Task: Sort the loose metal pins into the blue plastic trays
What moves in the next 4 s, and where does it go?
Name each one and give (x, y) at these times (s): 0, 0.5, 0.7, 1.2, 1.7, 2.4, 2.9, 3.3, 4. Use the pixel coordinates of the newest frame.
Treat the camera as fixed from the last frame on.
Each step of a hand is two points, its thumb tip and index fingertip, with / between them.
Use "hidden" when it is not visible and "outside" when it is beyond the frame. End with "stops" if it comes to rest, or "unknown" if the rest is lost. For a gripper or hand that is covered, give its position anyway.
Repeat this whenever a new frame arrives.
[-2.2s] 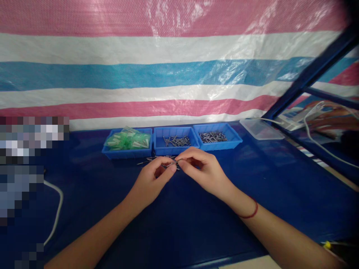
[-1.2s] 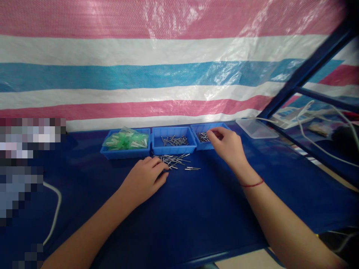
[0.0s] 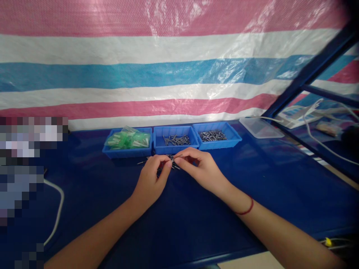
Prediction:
thin metal pin: (172, 159) (173, 162) (170, 164) (195, 130) hidden hidden hidden hidden hidden
left hand: (170, 164)/(171, 165) (173, 166)/(174, 165) (172, 166)/(171, 165) (172, 168)/(175, 159) (176, 177)/(182, 171) (170, 174)/(172, 173) (173, 168)/(175, 167) (168, 162)/(171, 161) (174, 167)/(175, 169)
right hand: (176, 161)/(174, 161) (175, 162)/(172, 163) (177, 163)/(172, 162) (201, 137)/(197, 141) (201, 139)/(197, 138) (187, 151)/(184, 154) (181, 168)/(174, 167) (174, 166)/(173, 168) (176, 163)/(179, 165)

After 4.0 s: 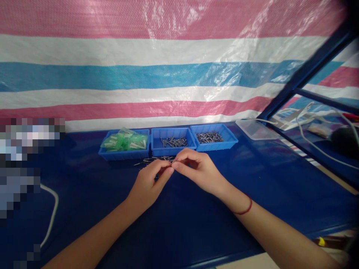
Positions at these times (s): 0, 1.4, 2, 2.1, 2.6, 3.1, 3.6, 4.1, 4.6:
thin metal pin: hidden hidden hidden (159, 182) (159, 182) (166, 182) (175, 167) (174, 168) (171, 166)
left hand: (171, 170)/(172, 171) (167, 175)/(172, 175) (158, 172)/(159, 170) (151, 169)/(151, 164) (152, 170)/(154, 166) (163, 183)/(159, 186) (171, 169)/(171, 173) (172, 170)/(172, 174) (171, 170)/(171, 168)
right hand: (174, 165)/(176, 167) (206, 136)/(203, 136) (191, 169)/(191, 169) (190, 168)/(190, 169) (187, 168)/(187, 169) (186, 169)/(187, 171) (179, 170)/(177, 167) (178, 169)/(180, 170) (179, 167)/(177, 167)

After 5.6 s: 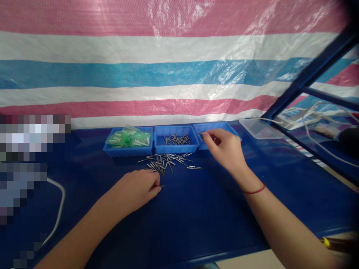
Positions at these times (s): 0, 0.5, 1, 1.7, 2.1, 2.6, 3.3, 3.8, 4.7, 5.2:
thin metal pin: (162, 187) (171, 171) (173, 165) (173, 167) (171, 163) hidden hidden hidden hidden hidden
thin metal pin: hidden hidden hidden hidden hidden hidden hidden (178, 149) (171, 154) (169, 156)
left hand: (158, 188)/(155, 192) (168, 175)/(167, 180) (173, 168)/(173, 171) (176, 172)/(173, 178) (173, 167)/(171, 168) (173, 168)/(172, 159) (187, 176)/(192, 174) (171, 157)/(172, 156) (170, 160)/(169, 153) (171, 160)/(171, 158)
right hand: (206, 135)/(204, 140) (179, 164)/(175, 166) (175, 166)/(176, 168) (176, 167)/(176, 169) (180, 165)/(177, 165) (216, 126)/(212, 127) (211, 131)/(208, 135) (190, 150)/(187, 151) (175, 156)/(174, 157) (177, 157)/(173, 155)

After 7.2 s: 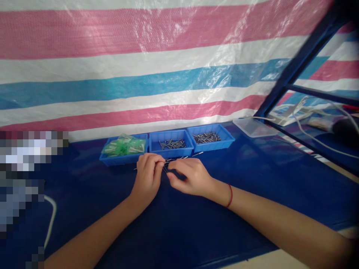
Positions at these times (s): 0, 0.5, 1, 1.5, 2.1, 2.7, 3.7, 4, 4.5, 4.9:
thin metal pin: hidden (162, 204) (162, 185) (161, 168) (166, 168) (165, 167) hidden hidden hidden hidden
left hand: (162, 164)/(165, 165) (163, 167)/(168, 172) (170, 206)/(162, 205) (157, 165)/(161, 168) (165, 172)/(169, 172) (166, 171)/(167, 171) (162, 173)/(168, 169) (163, 173)/(165, 172) (163, 171)/(164, 172) (161, 167)/(163, 172)
right hand: (168, 176)/(170, 176) (168, 170)/(166, 174) (171, 172)/(171, 177) (168, 176)/(167, 174) (169, 169)/(169, 169) (169, 169)/(167, 168) (186, 148)/(182, 159) (179, 156)/(177, 169) (171, 165)/(172, 172) (166, 170)/(165, 170)

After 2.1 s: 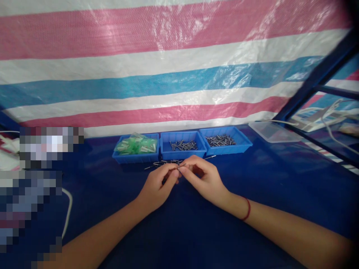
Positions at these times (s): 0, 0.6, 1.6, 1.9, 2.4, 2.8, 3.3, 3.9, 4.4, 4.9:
thin metal pin: hidden hidden hidden hidden hidden (176, 167) (177, 168) (175, 159) hidden hidden
left hand: (178, 173)/(181, 174) (178, 173)/(179, 172) (173, 174)/(179, 170) (174, 174)/(176, 173) (174, 171)/(175, 172) (173, 168)/(174, 173) (178, 173)/(181, 172) (172, 169)/(172, 165) (179, 178)/(185, 175) (200, 211)/(203, 198)
right hand: (182, 170)/(182, 171) (182, 170)/(180, 169) (200, 149)/(195, 161) (193, 157)/(190, 171) (184, 166)/(184, 174) (179, 171)/(177, 171) (181, 170)/(181, 172) (184, 163)/(181, 167) (204, 146)/(195, 155) (202, 148)/(196, 158)

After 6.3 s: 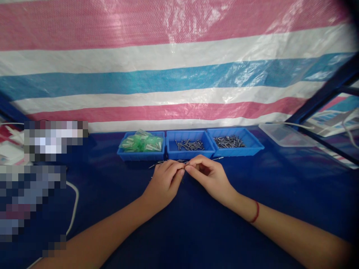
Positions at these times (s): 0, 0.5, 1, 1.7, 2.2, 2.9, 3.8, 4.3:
thin metal pin: (185, 167) (185, 169) (198, 147) hidden hidden hidden hidden hidden
left hand: (183, 172)/(187, 170) (183, 172)/(183, 171) (181, 170)/(179, 159) (187, 180)/(189, 170) (183, 178)/(183, 177) (188, 176)/(187, 174) (183, 172)/(184, 170) (181, 171)/(183, 161)
right hand: (188, 169)/(189, 170) (189, 170)/(188, 171) (200, 155)/(196, 159) (232, 137)/(226, 140) (196, 176)/(194, 182) (190, 176)/(188, 175) (189, 175)/(186, 176) (228, 141)/(224, 144)

